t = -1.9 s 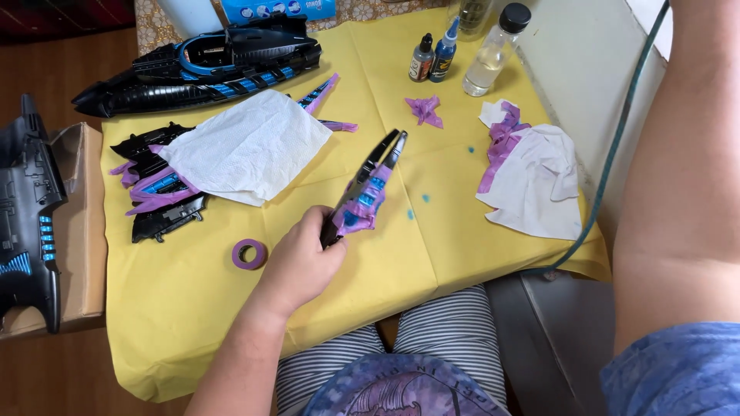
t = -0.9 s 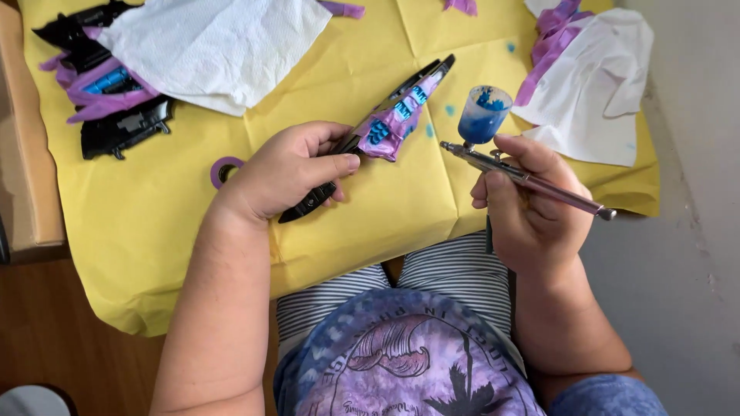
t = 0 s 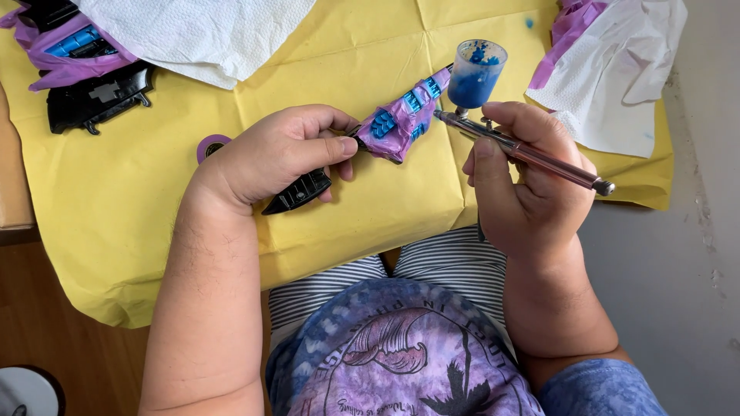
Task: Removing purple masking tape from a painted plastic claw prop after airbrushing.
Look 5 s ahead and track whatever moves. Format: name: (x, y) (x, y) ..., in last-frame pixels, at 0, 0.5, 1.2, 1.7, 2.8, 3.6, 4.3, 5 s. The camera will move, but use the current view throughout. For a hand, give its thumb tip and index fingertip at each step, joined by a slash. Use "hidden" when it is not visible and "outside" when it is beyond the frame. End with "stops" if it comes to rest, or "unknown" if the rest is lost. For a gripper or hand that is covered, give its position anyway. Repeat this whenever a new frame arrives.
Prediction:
airbrush with blue paint cup: (517, 149) (501, 146) (507, 148) (507, 146) (505, 146) (511, 145) (508, 145) (502, 148)
right hand: (486, 139)/(489, 116) (472, 136)/(478, 118) (478, 139)/(486, 122) (479, 139)/(488, 124) (476, 139)/(488, 126) stops

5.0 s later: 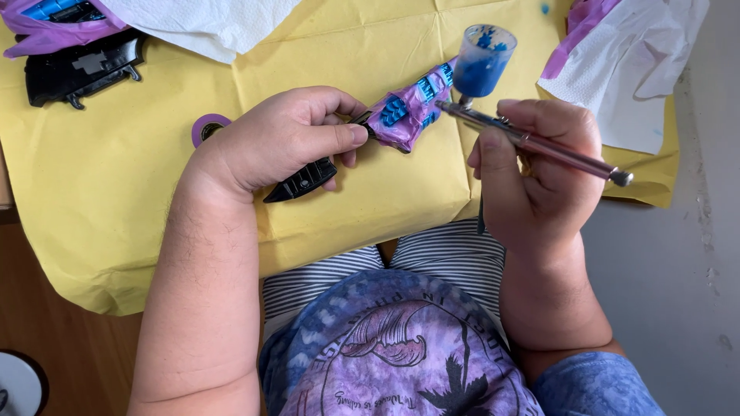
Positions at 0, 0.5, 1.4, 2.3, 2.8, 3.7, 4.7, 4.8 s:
airbrush with blue paint cup: (524, 139) (536, 141) (525, 140) (525, 137) (523, 135) (536, 134) (518, 124) (540, 129)
left hand: (366, 133)/(377, 131) (371, 145)/(371, 128) stops
right hand: (495, 131)/(512, 120) (507, 131)/(510, 107) (494, 131)/(509, 118) (494, 130)/(511, 119) (491, 128)/(508, 116) (505, 125)/(520, 108) (491, 117)/(502, 102) (510, 117)/(522, 90)

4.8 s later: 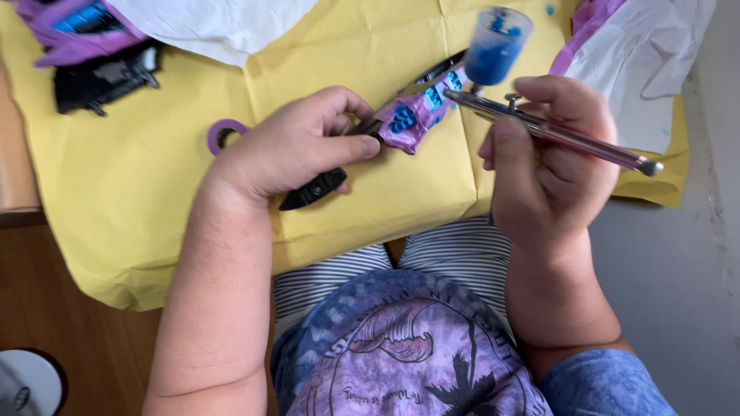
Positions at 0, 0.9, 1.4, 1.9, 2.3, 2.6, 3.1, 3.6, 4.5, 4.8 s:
black claw prop with purple tape and blue details: (391, 125) (443, 119) (428, 125) (424, 128) (423, 127) (422, 128) (415, 126) (415, 127) (416, 72) (406, 43)
airbrush with blue paint cup: (541, 128) (594, 196) (512, 147) (499, 139) (496, 139) (497, 140) (492, 149) (491, 149) (729, 205) (705, 200)
left hand: (378, 144)/(376, 128) (496, 159)/(467, 135) (470, 156)/(457, 134) (474, 159)/(454, 128) (474, 160)/(457, 137) (473, 160)/(459, 133) (468, 157)/(457, 138) (469, 158)/(456, 145) (468, 139)/(428, 92) (410, 114)/(385, 54)
right hand: (512, 118)/(523, 91) (552, 172)/(572, 138) (480, 132)/(483, 105) (468, 132)/(478, 102) (465, 130)/(476, 106) (465, 132)/(476, 106) (462, 138)/(470, 113) (460, 140)/(468, 115) (691, 169)/(710, 134) (651, 176)/(677, 131)

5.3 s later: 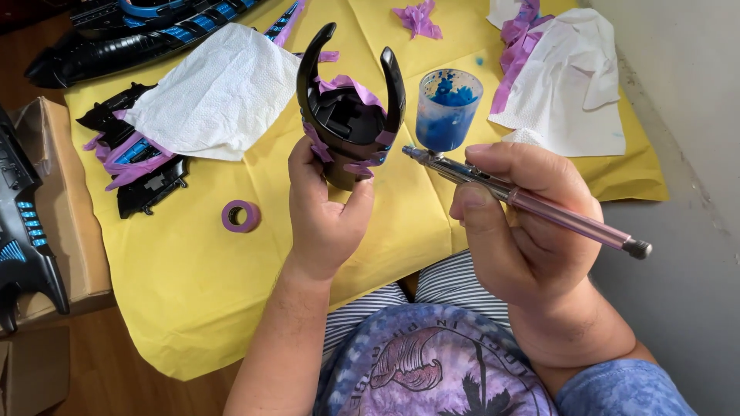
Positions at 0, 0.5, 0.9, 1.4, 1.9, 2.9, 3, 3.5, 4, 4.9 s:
black claw prop with purple tape and blue details: (349, 133) (351, 133) (350, 132) (351, 131) (351, 130) (319, 170) (325, 171) (335, 168) (334, 174) (331, 174)
airbrush with blue paint cup: (511, 195) (505, 195) (502, 197) (504, 206) (503, 207) (527, 203) (517, 209) (426, 249) (407, 236) (405, 233)
left hand: (362, 179)/(332, 140) (362, 178)/(329, 137) (361, 179)/(327, 137) (361, 178)/(328, 138) (362, 177)/(330, 138) (363, 167)/(337, 149) (370, 167)/(344, 147) (364, 161)/(372, 138) (396, 158)/(372, 136) (395, 158)/(374, 136)
right hand: (470, 188)/(482, 160) (465, 188)/(481, 164) (463, 190)/(479, 166) (461, 199)/(481, 175) (461, 202)/(479, 179) (499, 195)/(509, 173) (486, 202)/(497, 179) (395, 245)/(392, 214) (381, 235)/(382, 206) (380, 234)/(385, 205)

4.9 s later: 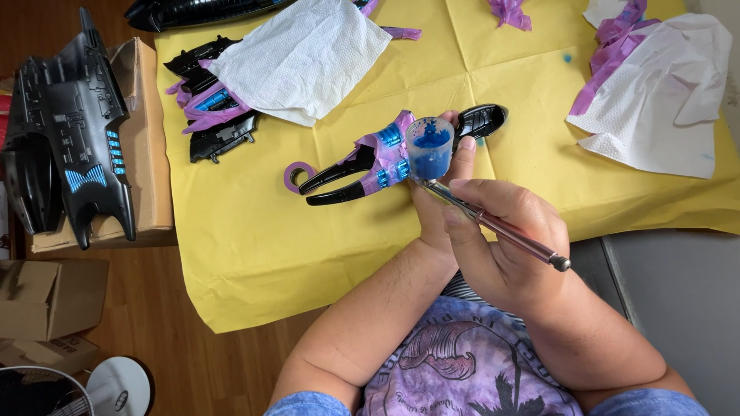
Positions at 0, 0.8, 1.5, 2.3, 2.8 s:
black claw prop with purple tape and blue details: (400, 150) (401, 148) (420, 137) (417, 144) (421, 147)
airbrush with blue paint cup: (481, 216) (485, 224) (671, 204) outside outside
left hand: (470, 143)/(450, 118) (469, 141)/(449, 117) (467, 156)/(468, 132) (406, 175)/(427, 174) (413, 183)/(437, 186)
right hand: (455, 212)/(465, 185) (458, 221)/(467, 194) (642, 189)/(667, 174) outside outside

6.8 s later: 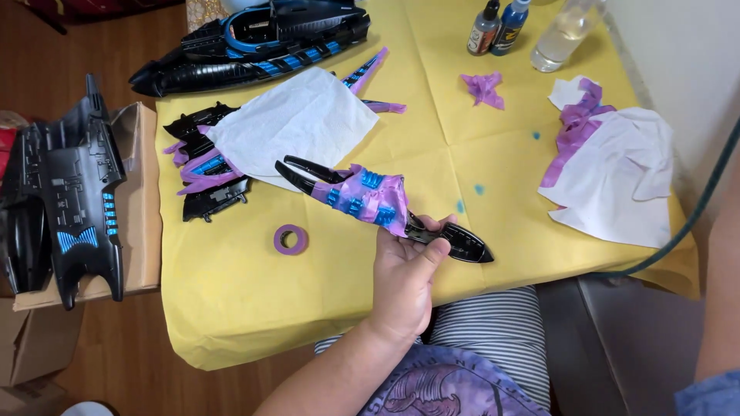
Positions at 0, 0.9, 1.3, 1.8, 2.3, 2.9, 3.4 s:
black claw prop with purple tape and blue details: (388, 210) (393, 227) (397, 227) stops
airbrush with blue paint cup: hidden hidden (502, 313) (481, 301) stops
left hand: (446, 241)/(415, 223) (448, 257)/(421, 227) (450, 268)/(427, 230) (450, 266)/(445, 243) stops
right hand: (597, 67)/(609, 75) (588, 394)/(596, 371) (469, 297)/(474, 270) (456, 283)/(459, 261) stops

